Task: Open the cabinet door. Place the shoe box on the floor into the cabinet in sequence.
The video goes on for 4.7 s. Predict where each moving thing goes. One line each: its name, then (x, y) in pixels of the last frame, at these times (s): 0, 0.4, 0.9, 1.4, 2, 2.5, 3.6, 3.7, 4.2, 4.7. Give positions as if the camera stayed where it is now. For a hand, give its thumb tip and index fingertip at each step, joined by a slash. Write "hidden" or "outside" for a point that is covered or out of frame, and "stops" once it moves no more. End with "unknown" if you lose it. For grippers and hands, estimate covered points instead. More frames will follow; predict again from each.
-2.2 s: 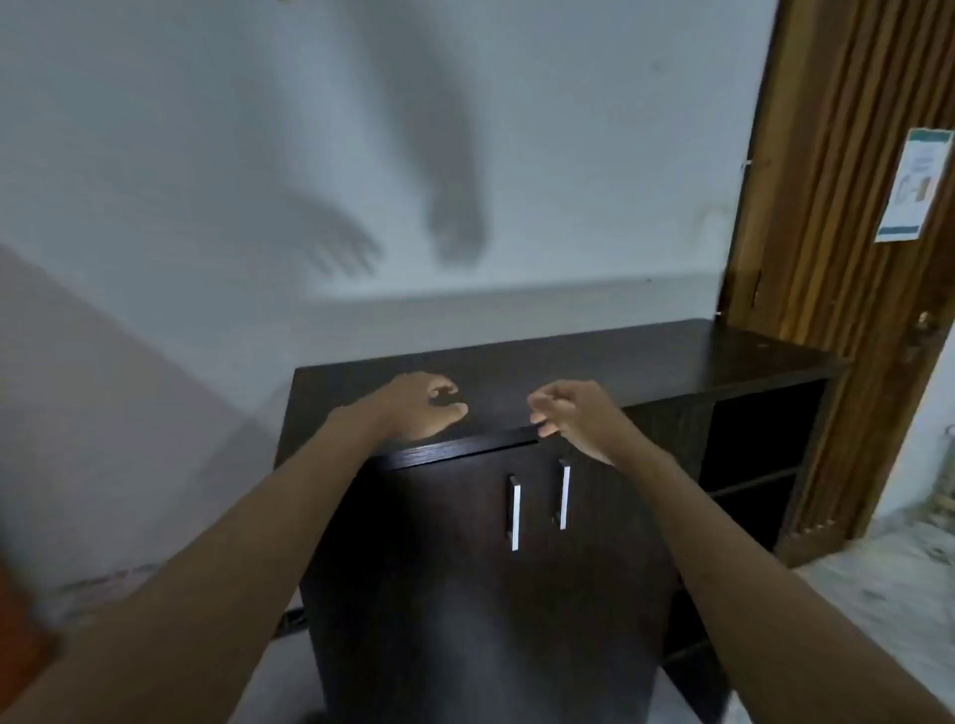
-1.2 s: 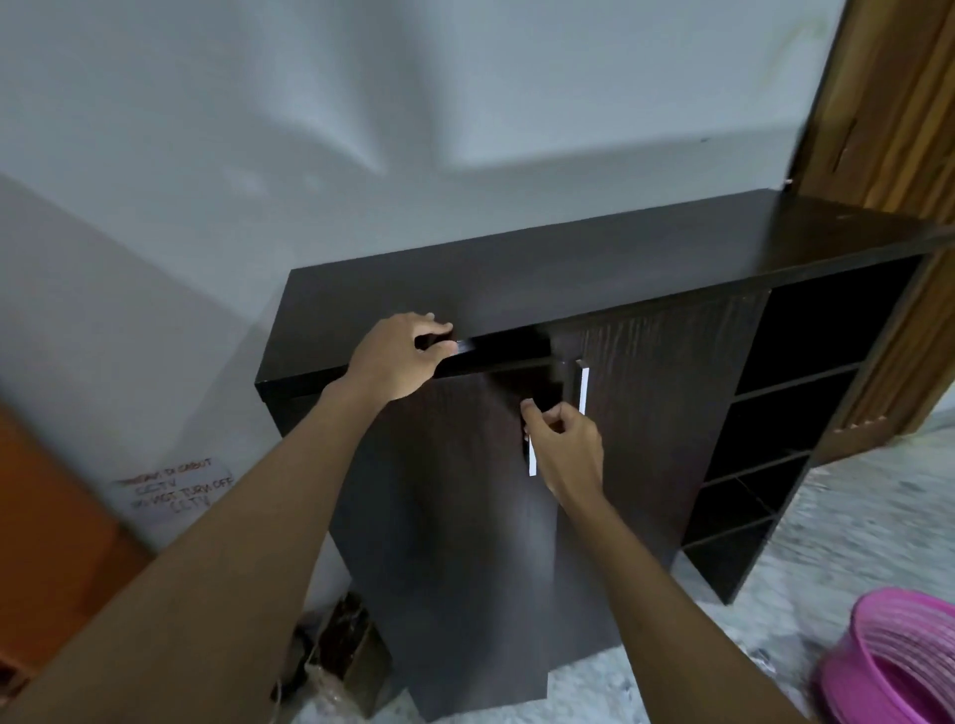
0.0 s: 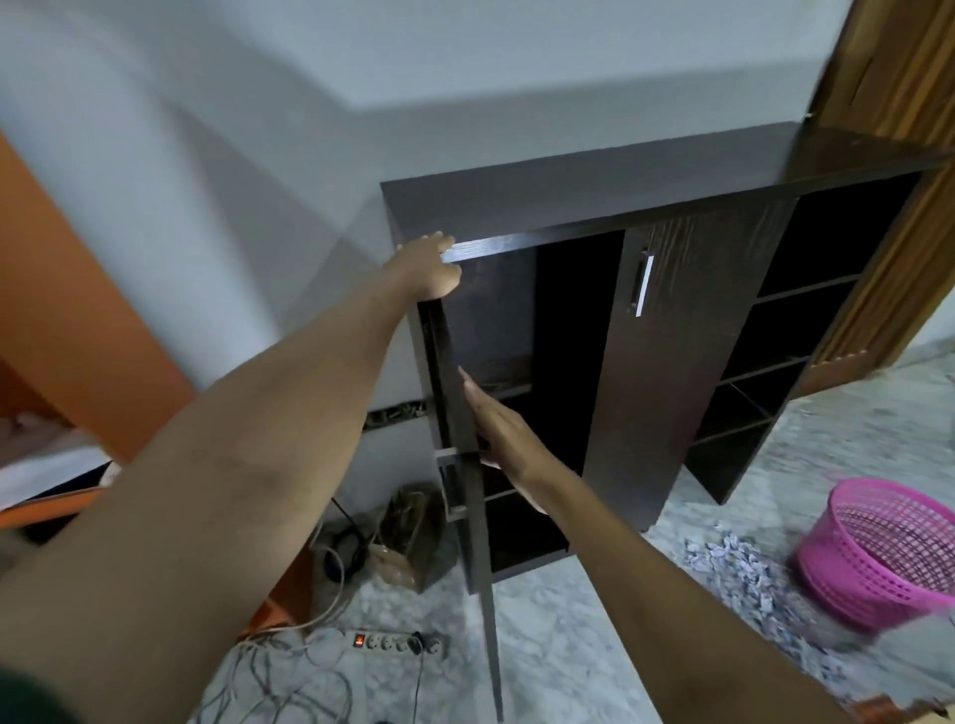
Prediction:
dark wooden cabinet door with silver handle: (466, 493) (455, 477) (433, 573) stops
dark wooden cabinet door with silver handle: (671, 366) (671, 366) (671, 366) (684, 345) (685, 366) (721, 395) (791, 407) (789, 405) (721, 529) (721, 529)
left hand: (455, 268)/(447, 238) (468, 268)/(456, 240) (558, 236)/(552, 219) (603, 222)/(588, 203) (621, 221)/(606, 205) (667, 211)/(670, 201) (727, 241)/(714, 208) (757, 264)/(740, 237) (893, 605)/(887, 598) outside/(794, 715)
right hand: (458, 384)/(450, 366) (463, 398)/(456, 375) (636, 291)/(650, 281) (643, 255)/(643, 277) (681, 258)/(675, 297) (800, 260)/(790, 323) (917, 323)/(933, 266) (914, 352)/(923, 311) outside outside

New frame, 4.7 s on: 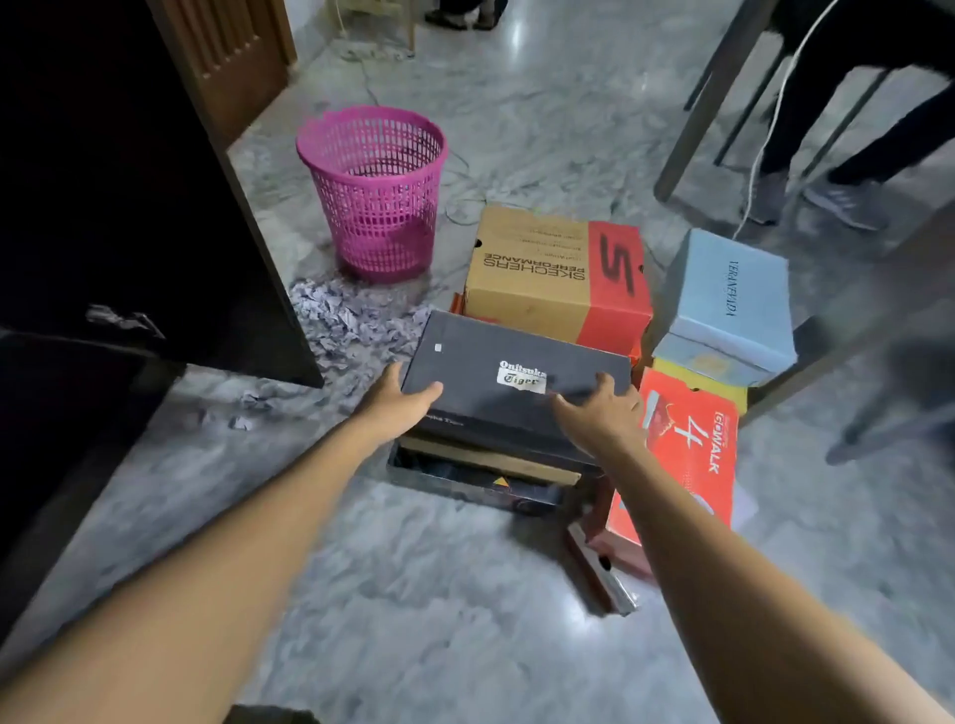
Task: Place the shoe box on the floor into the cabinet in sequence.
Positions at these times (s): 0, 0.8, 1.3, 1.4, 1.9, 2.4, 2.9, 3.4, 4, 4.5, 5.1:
black Onitsuka Tiger shoe box: (515, 388) (316, 452) (21, 528) outside outside outside outside outside outside outside outside
left hand: (442, 380)/(400, 362) (213, 428)/(221, 432) outside outside outside outside outside outside outside outside (395, 383)/(399, 380)
right hand: (550, 391)/(601, 374) (407, 412)/(454, 383) (129, 451)/(182, 383) (94, 469)/(145, 398) (17, 494)/(55, 436) outside/(22, 460) outside outside outside (63, 413)/(51, 393) (450, 411)/(459, 391)

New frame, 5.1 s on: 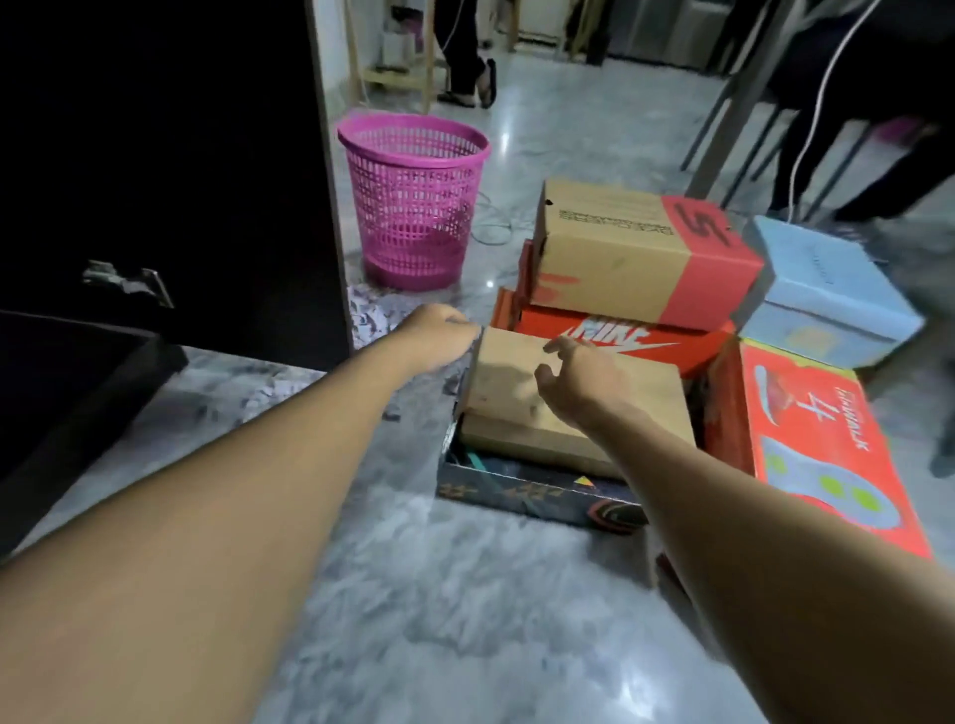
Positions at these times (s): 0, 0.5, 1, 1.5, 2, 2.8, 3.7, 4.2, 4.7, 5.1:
brown cardboard shoe box with diamond logo: (567, 403) (568, 403) (495, 386) (192, 374) outside outside outside outside stops
black patterned Foamies shoe box: (537, 490) (537, 490) (537, 490) (537, 490) (537, 490) (537, 490) (537, 490) (537, 490) (537, 490) (561, 445)
left hand: (477, 322)/(478, 325) (498, 403)/(482, 384) (418, 379)/(380, 387) (66, 375)/(9, 394) outside outside outside outside (368, 317)/(364, 330) (512, 424)/(465, 400)
right hand: (542, 364)/(546, 347) (606, 404)/(667, 380) (558, 383)/(584, 379) (293, 345)/(337, 317) outside outside outside (8, 333)/(2, 315) (429, 342)/(424, 343) (584, 437)/(610, 426)

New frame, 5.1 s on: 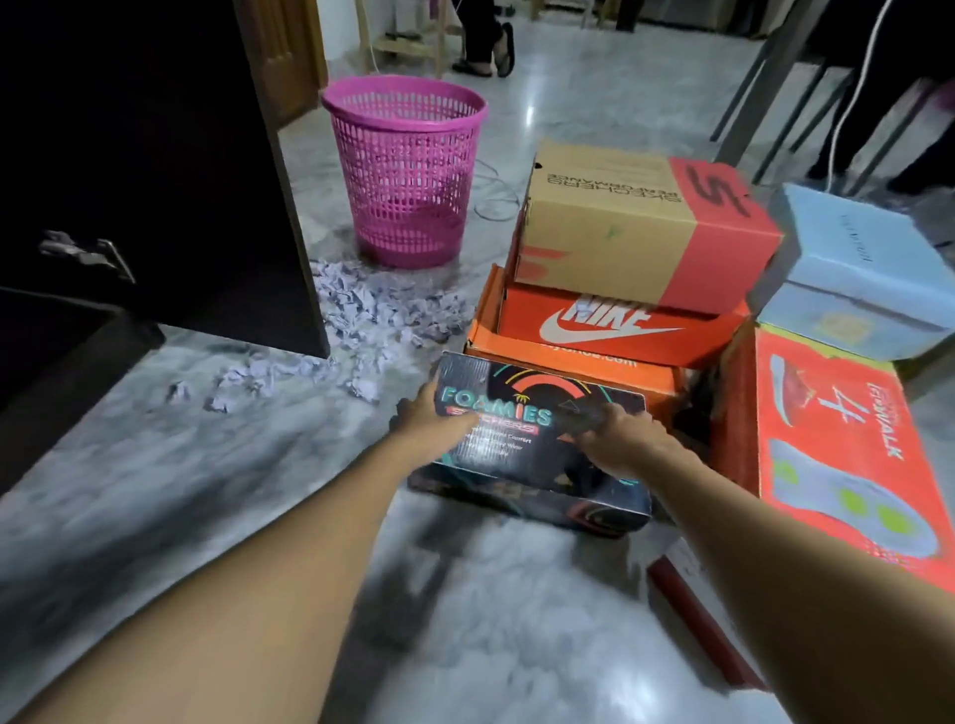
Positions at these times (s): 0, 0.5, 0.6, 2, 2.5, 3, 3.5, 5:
black patterned Foamies shoe box: (530, 440) (493, 452) (479, 446) outside outside outside outside hidden
left hand: (480, 414)/(436, 386) (399, 449)/(386, 461) (386, 440)/(372, 455) outside unknown
right hand: (565, 430)/(599, 419) (549, 454)/(599, 443) (540, 443)/(588, 431) outside outside outside outside (618, 313)/(602, 296)

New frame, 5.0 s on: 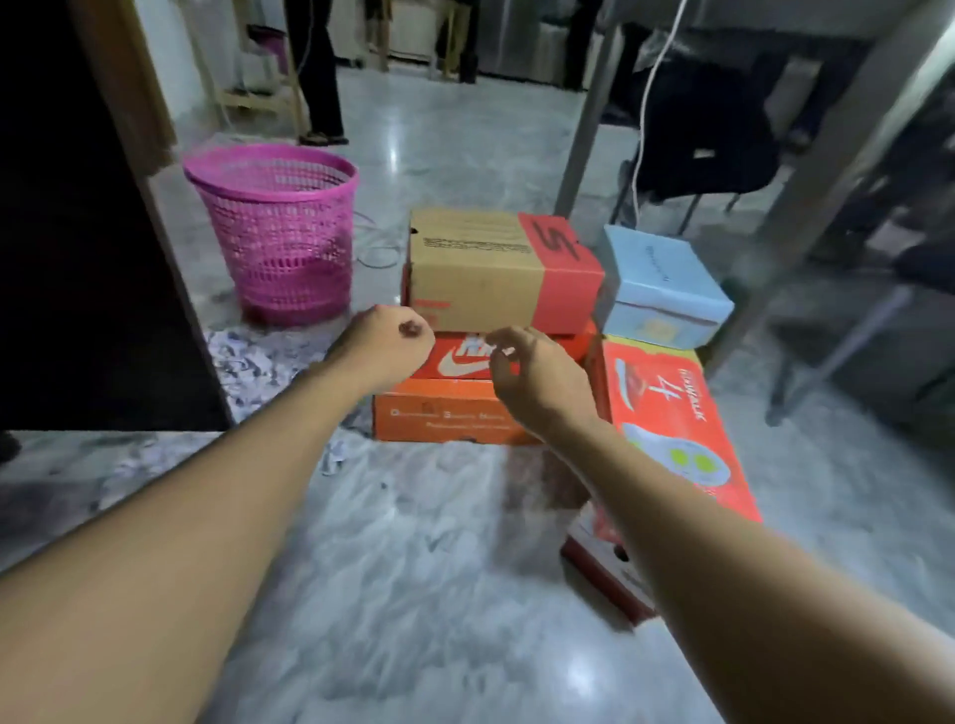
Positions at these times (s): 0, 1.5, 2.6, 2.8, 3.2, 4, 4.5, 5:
red GoWalk 4 shoe box: (668, 425) (690, 474) (395, 493) (399, 482) (339, 452) outside outside outside
white Skechers Arch Fit shoe box: (609, 564) (701, 589) (468, 642) (456, 620) stops
left hand: (425, 335)/(431, 349) (616, 452)/(616, 491) (342, 521)/(364, 543) (351, 501)/(362, 519) (285, 489)/(295, 503) outside outside outside
right hand: (499, 354)/(486, 342) (742, 497)/(685, 507) (452, 472)/(422, 490) (455, 448)/(422, 469) (410, 397)/(383, 429) outside outside outside

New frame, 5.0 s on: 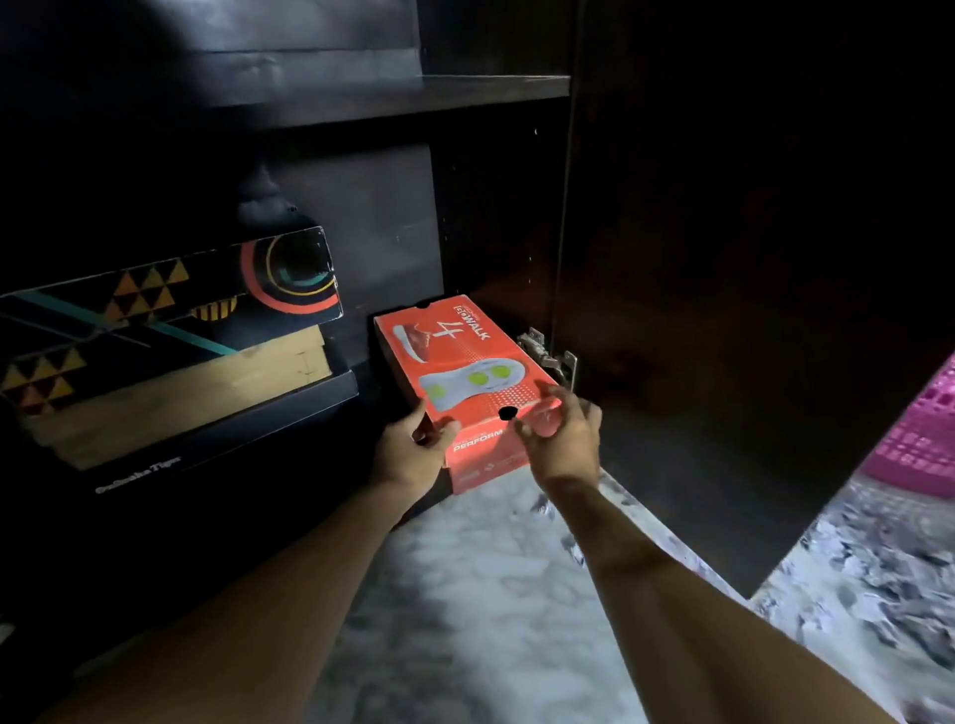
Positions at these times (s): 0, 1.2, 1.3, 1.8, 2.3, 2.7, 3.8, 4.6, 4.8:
left hand: (459, 426)/(435, 407) (555, 441)/(554, 435) (616, 483)/(600, 434) outside outside outside (406, 431)/(355, 320) (474, 358)/(465, 328) (461, 340)/(455, 324)
right hand: (519, 426)/(541, 388) (635, 481)/(626, 446) (718, 556)/(714, 509) outside outside outside (453, 422)/(500, 357) (520, 322)/(560, 298) (503, 325)/(529, 302)

